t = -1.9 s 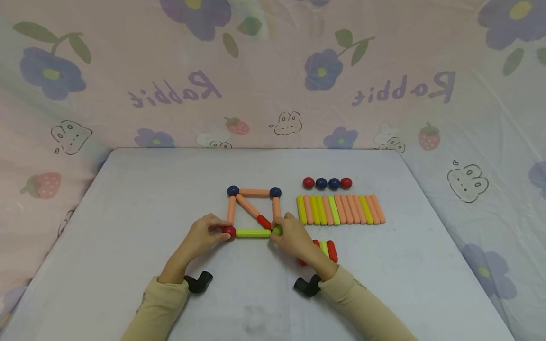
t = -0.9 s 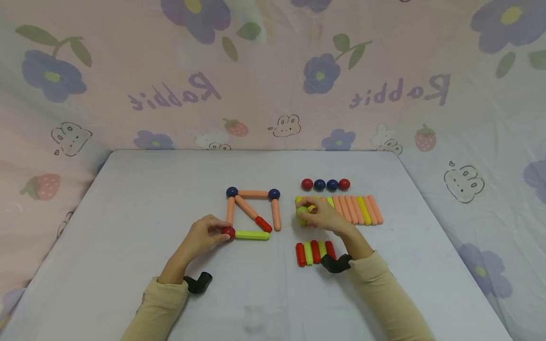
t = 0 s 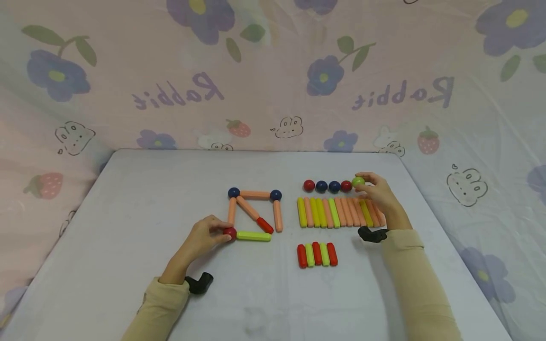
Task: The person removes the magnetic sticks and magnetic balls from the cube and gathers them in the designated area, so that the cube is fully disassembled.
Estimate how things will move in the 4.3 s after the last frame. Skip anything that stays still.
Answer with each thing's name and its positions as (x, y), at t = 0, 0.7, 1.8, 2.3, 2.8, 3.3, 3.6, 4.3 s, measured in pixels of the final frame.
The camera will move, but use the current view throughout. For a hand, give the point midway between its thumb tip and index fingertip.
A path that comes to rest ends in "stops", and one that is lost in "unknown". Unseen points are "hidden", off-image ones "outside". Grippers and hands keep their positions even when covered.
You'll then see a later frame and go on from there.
right hand: (359, 180) (361, 185) (315, 210) (270, 232) (243, 238) (243, 235) (243, 235) (251, 230)

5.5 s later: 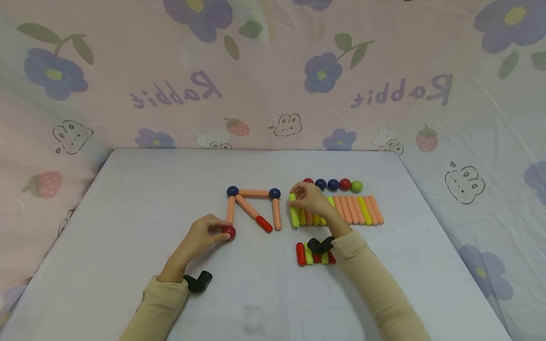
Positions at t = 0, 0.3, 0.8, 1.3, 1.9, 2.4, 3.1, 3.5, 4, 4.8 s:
long orange magnetic stick: (276, 215) (276, 215) (276, 215) (276, 215) (276, 215) (268, 215) (268, 213) (282, 207) (288, 209) (288, 211)
short red magnetic stick: (264, 224) (264, 224) (264, 224) (264, 224) (264, 224) (253, 225) stops
long orange magnetic stick: (247, 207) (247, 207) (247, 207) (247, 207) (247, 207) (236, 208) stops
red magnetic ball: (229, 232) (229, 233) (229, 232) (229, 232) (229, 232) (217, 234) stops
long orange magnetic stick: (230, 210) (230, 210) (230, 210) (230, 210) (230, 210) (220, 211) stops
long orange magnetic stick: (253, 193) (253, 193) (253, 193) (253, 193) (253, 193) (243, 194) stops
dark blue magnetic ball: (232, 191) (232, 191) (232, 191) (232, 191) (232, 191) (222, 193) stops
dark blue magnetic ball: (274, 194) (274, 194) (274, 194) (274, 194) (274, 194) (264, 195) stops
left hand: (230, 232) (230, 232) (230, 232) (230, 232) (230, 232) (218, 233) stops
right hand: (292, 200) (293, 200) (293, 199) (285, 200) (280, 202) (269, 207) (269, 205) (280, 197) (286, 198) (281, 199)

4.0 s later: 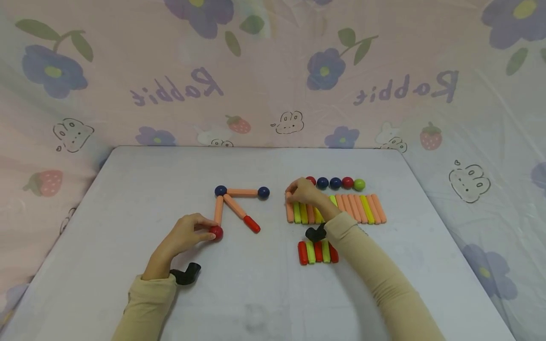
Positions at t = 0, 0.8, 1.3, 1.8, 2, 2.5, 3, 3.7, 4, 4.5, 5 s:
short red magnetic stick: (252, 224) (252, 224) (252, 224) (250, 222) (250, 222) (251, 219) (259, 224) (293, 229) (313, 230) (341, 240) (342, 250)
right hand: (288, 197) (282, 198) (256, 214) (247, 223) (248, 223) (250, 220) (255, 221) (290, 224) (310, 227) (337, 236) (340, 248)

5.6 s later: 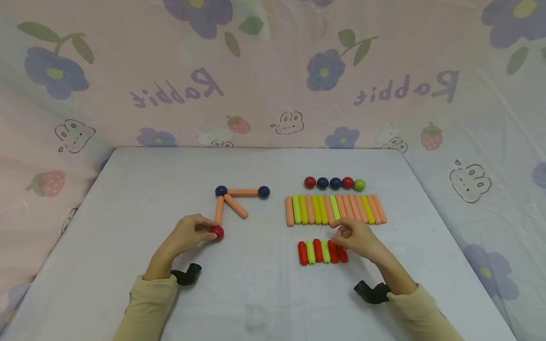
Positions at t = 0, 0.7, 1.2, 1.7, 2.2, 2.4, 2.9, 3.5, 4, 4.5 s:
long orange magnetic stick: (236, 207) (236, 207) (236, 207) (233, 204) (230, 202) (230, 203) (229, 201) (234, 202) (257, 207) (279, 207)
right hand: (333, 236) (276, 223) (246, 211) (229, 199) (232, 203) (232, 204) (230, 203) (230, 198) (254, 199) (277, 196)

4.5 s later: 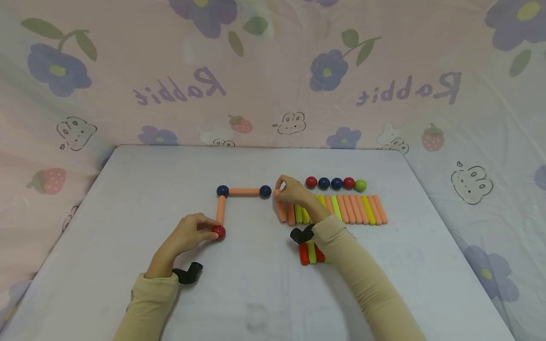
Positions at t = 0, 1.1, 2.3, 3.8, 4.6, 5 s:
red magnetic ball: (218, 232) (219, 232) (219, 232) (258, 232) (266, 219) (283, 196)
long orange magnetic stick: (221, 210) (221, 210) (220, 212) (236, 233) stops
long orange magnetic stick: (244, 191) (244, 191) (244, 192) (218, 210) stops
dark blue magnetic ball: (223, 190) (223, 190) (222, 192) (211, 230) stops
dark blue magnetic ball: (265, 191) (265, 191) (264, 191) (223, 191) stops
left hand: (219, 232) (219, 230) (223, 190) (213, 232) stops
right hand: (278, 195) (276, 200) (220, 236) (254, 239) (262, 224) (282, 198)

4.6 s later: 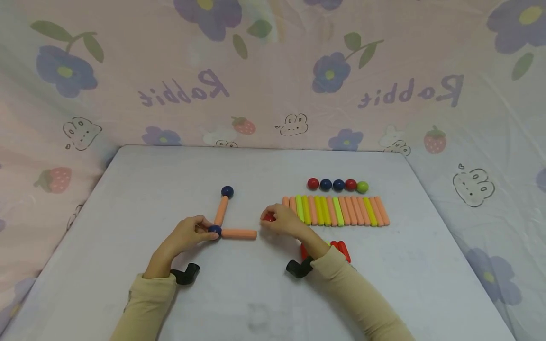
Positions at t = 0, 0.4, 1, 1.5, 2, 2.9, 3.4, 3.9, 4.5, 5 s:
red magnetic ball: (269, 219) (286, 197) (299, 183) (301, 182) (296, 189) stops
long orange magnetic stick: (239, 234) (240, 232) (240, 233) (240, 233) (240, 233) (236, 232) (232, 234) (234, 235) (251, 231) (265, 219)
right hand: (264, 224) (284, 199) (299, 183) (302, 181) (291, 188) (232, 235) (231, 234) (230, 234) (244, 224) (262, 209)

